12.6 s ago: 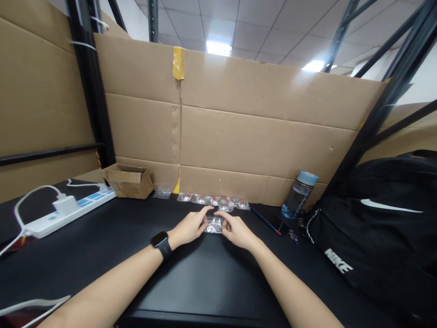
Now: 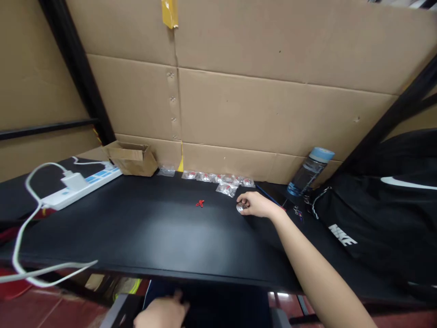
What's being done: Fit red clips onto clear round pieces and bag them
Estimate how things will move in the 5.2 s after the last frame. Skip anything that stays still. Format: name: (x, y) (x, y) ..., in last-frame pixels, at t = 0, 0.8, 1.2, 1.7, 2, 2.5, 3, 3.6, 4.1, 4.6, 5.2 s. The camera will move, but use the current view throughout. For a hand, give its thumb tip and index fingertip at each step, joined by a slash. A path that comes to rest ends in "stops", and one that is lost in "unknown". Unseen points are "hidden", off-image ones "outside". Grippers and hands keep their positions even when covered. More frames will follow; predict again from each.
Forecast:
clear round piece: (241, 207) (245, 202) (240, 205) (239, 205) (230, 191) (218, 187) (217, 188) (207, 190) (221, 182) stops
small red clip: (201, 203) (202, 201) (203, 200) (205, 189) (214, 184) (214, 185) (215, 186) (206, 186) (218, 182) stops
right hand: (242, 213)/(237, 205) (245, 210)/(241, 197) (242, 212)/(237, 203) (241, 213)/(236, 204) (228, 200)/(229, 189) (217, 194)/(221, 188) (217, 190)/(220, 188) (208, 198)/(208, 192) (221, 188)/(225, 182) (220, 190)/(222, 182) (219, 192)/(222, 186)

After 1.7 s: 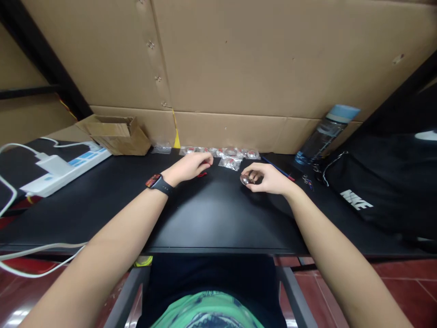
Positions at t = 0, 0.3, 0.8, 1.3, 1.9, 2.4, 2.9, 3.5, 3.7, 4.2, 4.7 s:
clear round piece: (246, 179) (236, 164) (222, 160) (221, 161) (210, 165) (224, 154) (224, 155) (224, 156) (225, 158) (225, 159) (227, 163)
small red clip: (207, 164) (217, 157) (217, 158) (218, 160) (208, 161) (222, 155) (221, 156) (222, 157) (222, 158) (222, 160) (222, 163)
left hand: (210, 166)/(212, 168) (221, 158)/(222, 159) (219, 155)/(219, 155) (220, 158)/(220, 160) (212, 162)/(212, 162) (221, 154)/(222, 154) (222, 157)/(222, 158) (221, 157)/(222, 158) (222, 156)/(222, 157) (221, 158)/(222, 158) (223, 169)/(228, 153)
right hand: (249, 186)/(243, 177) (235, 173)/(235, 161) (222, 167)/(225, 160) (221, 163)/(225, 161) (212, 172)/(211, 166) (226, 160)/(230, 153) (225, 162)/(227, 153) (224, 165)/(226, 158) (225, 160)/(225, 159) (225, 161)/(226, 162) (228, 163)/(229, 166)

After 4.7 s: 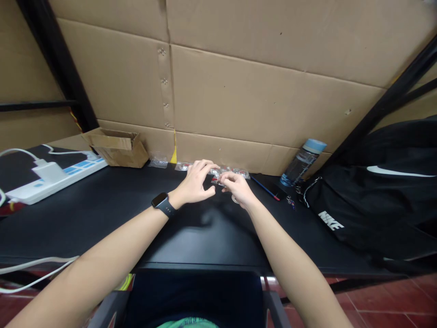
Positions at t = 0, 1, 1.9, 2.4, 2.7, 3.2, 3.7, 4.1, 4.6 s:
clear round piece: (219, 180) (220, 197) stops
clear round piece: hidden hidden (236, 200) (238, 199) (241, 192) (243, 176) (222, 173) (219, 175) (217, 176)
small red clip: (214, 180) (220, 197) stops
small red clip: hidden hidden (201, 190) (203, 183) (210, 179) (207, 178) (212, 174) (215, 176) (215, 177)
left hand: (215, 185)/(220, 171) (203, 199)/(204, 192) (198, 190)/(199, 192) (202, 184)/(204, 185) (212, 181)/(211, 180) (211, 171)/(203, 170) (212, 173)/(215, 169) (217, 176)/(217, 178) (215, 176)/(216, 178)
right hand: (220, 181)/(221, 183) (221, 194)/(223, 195) (236, 206)/(233, 195) (240, 206)/(232, 197) (240, 200)/(235, 192) (235, 180)/(235, 176) (223, 179)/(225, 169) (218, 184)/(222, 171) (217, 183)/(222, 177)

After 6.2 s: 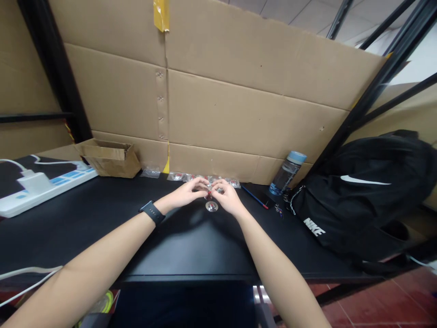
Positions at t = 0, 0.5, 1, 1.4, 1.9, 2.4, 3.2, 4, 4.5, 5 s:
clear round piece: (212, 206) (212, 206) (211, 206) (210, 197) (209, 188) stops
clear round piece: (210, 190) (205, 199) (201, 205) (206, 191) (207, 185) stops
small red clip: (212, 206) (212, 206) (212, 204) (212, 195) hidden hidden (206, 191) stops
small red clip: (208, 194) (207, 197) (200, 200) (203, 191) (205, 187) (206, 189) (208, 193) stops
empty clear plastic bag: (150, 173) (150, 173) (150, 173) (150, 173) (150, 173) (150, 173) (150, 173) (150, 173) (157, 166) (163, 159)
left hand: (209, 194)/(211, 187) (208, 198)/(208, 198) (201, 202)/(201, 203) (204, 193)/(203, 195) (208, 183)/(207, 186) (208, 188)/(207, 191) (188, 180)/(188, 173) (179, 183)/(177, 177) (164, 180)/(158, 173) (162, 172)/(162, 172)
right hand: (212, 191)/(211, 194) (209, 195)/(209, 197) (211, 211)/(207, 206) (211, 199)/(208, 199) (211, 187)/(211, 186) (213, 186)/(213, 185) (211, 187)/(210, 180) (206, 190)/(206, 185) (206, 192)/(205, 186) (209, 189)/(208, 183)

